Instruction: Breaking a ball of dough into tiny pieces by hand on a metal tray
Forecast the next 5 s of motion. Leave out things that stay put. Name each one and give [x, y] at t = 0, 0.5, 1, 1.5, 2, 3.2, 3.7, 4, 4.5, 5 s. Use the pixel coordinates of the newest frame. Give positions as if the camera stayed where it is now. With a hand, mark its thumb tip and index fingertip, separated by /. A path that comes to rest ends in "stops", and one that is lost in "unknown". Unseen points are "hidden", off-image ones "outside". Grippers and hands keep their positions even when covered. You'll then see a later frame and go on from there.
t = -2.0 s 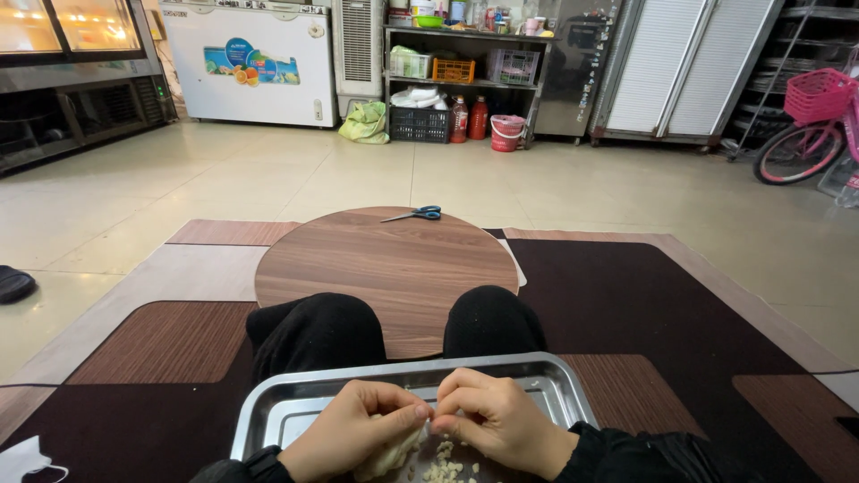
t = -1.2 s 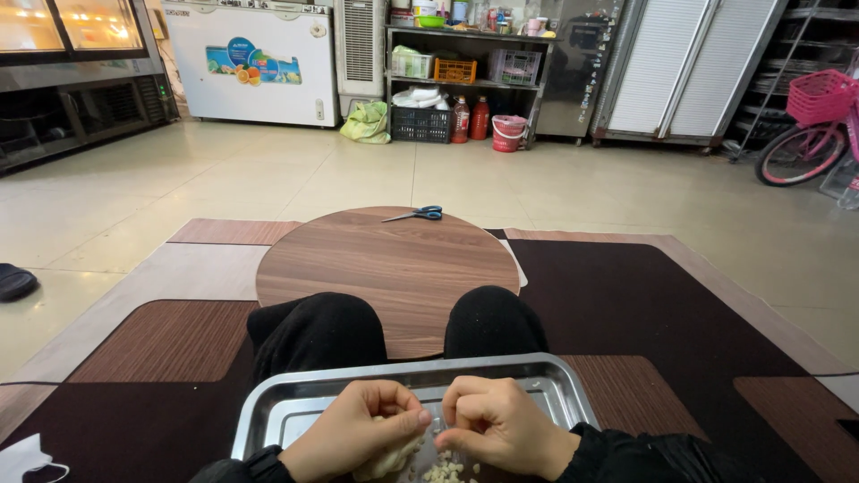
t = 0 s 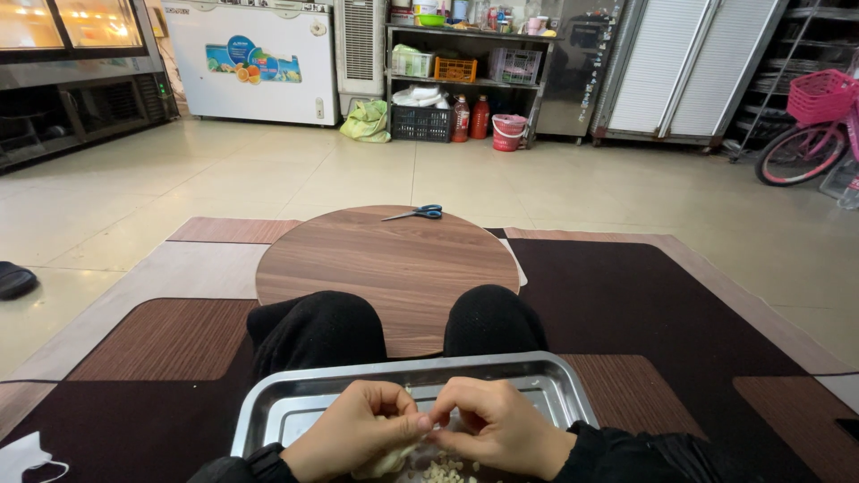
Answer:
pale ball of dough: [385, 459] [386, 460] [387, 459] [388, 456] [386, 456] [390, 442] [388, 455] [387, 455] [387, 452] [388, 443]
left hand: [426, 422]/[411, 435] [428, 426]/[418, 435] [430, 431]/[416, 435] [429, 428]/[426, 433] [425, 420]/[421, 429] [418, 417]/[421, 400] [426, 423]/[431, 423] [424, 422]/[425, 432] [420, 414]/[424, 426] [405, 406]/[423, 403]
right hand: [434, 439]/[438, 431] [430, 439]/[431, 424] [430, 441]/[434, 434] [446, 421]/[429, 418] [436, 428]/[440, 420] [434, 433]/[423, 414] [436, 431]/[431, 424] [437, 429]/[433, 422] [447, 434]/[446, 426] [439, 435]/[447, 429]

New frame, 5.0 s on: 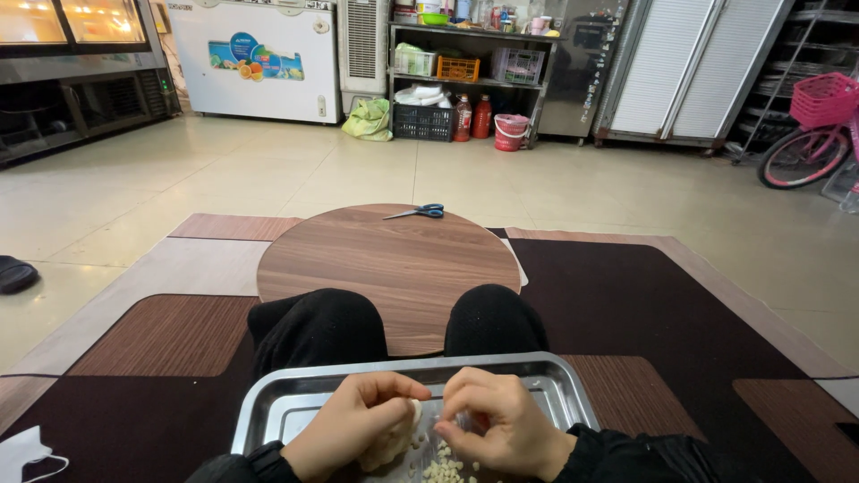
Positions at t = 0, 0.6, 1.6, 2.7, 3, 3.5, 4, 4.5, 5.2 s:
pale ball of dough: [389, 441] [391, 444] [387, 451] [383, 455] [390, 431] [396, 443] [397, 451] [392, 459] [389, 446]
left hand: [407, 405]/[425, 402] [421, 414]/[427, 388] [421, 409]/[425, 425] [407, 423]/[410, 426] [410, 380]/[416, 405] [408, 420]/[428, 399] [418, 420]/[424, 429] [422, 427]/[424, 440] [416, 401]/[423, 415]
right hand: [440, 434]/[449, 429] [435, 425]/[427, 415] [446, 423]/[463, 436] [453, 428]/[450, 419] [438, 414]/[450, 420] [431, 418]/[420, 403] [438, 421]/[428, 405] [435, 427]/[426, 422] [439, 417]/[457, 429]

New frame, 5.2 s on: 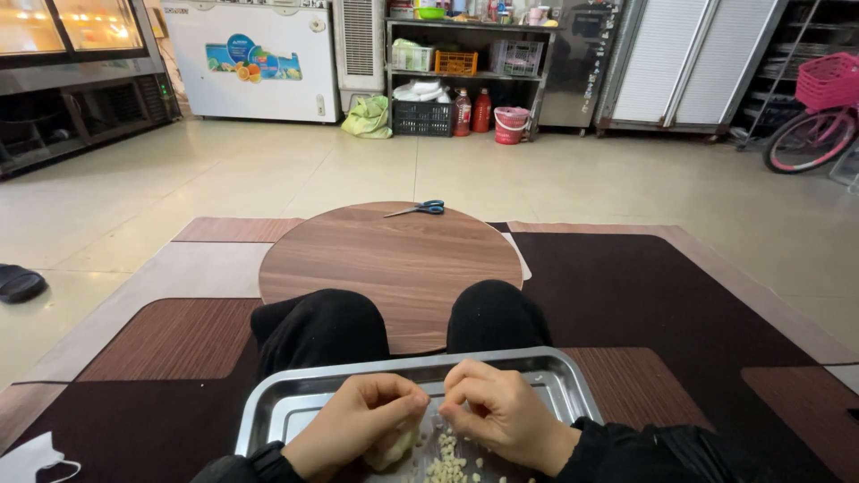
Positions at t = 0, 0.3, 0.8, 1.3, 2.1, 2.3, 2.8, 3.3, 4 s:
left hand: [417, 398]/[424, 412] [416, 405]/[429, 407] [422, 415]/[432, 406] [424, 422]/[427, 431] [419, 413]/[422, 427] [421, 414]/[421, 429] [420, 418]/[423, 431] [421, 421]/[426, 427] [417, 425]/[416, 439]
right hand: [440, 414]/[459, 426] [436, 424]/[448, 414] [435, 425]/[427, 418] [435, 429]/[434, 424] [437, 423]/[453, 432] [433, 430]/[460, 439] [429, 432]/[419, 415] [435, 423]/[425, 419] [433, 429]/[442, 425]

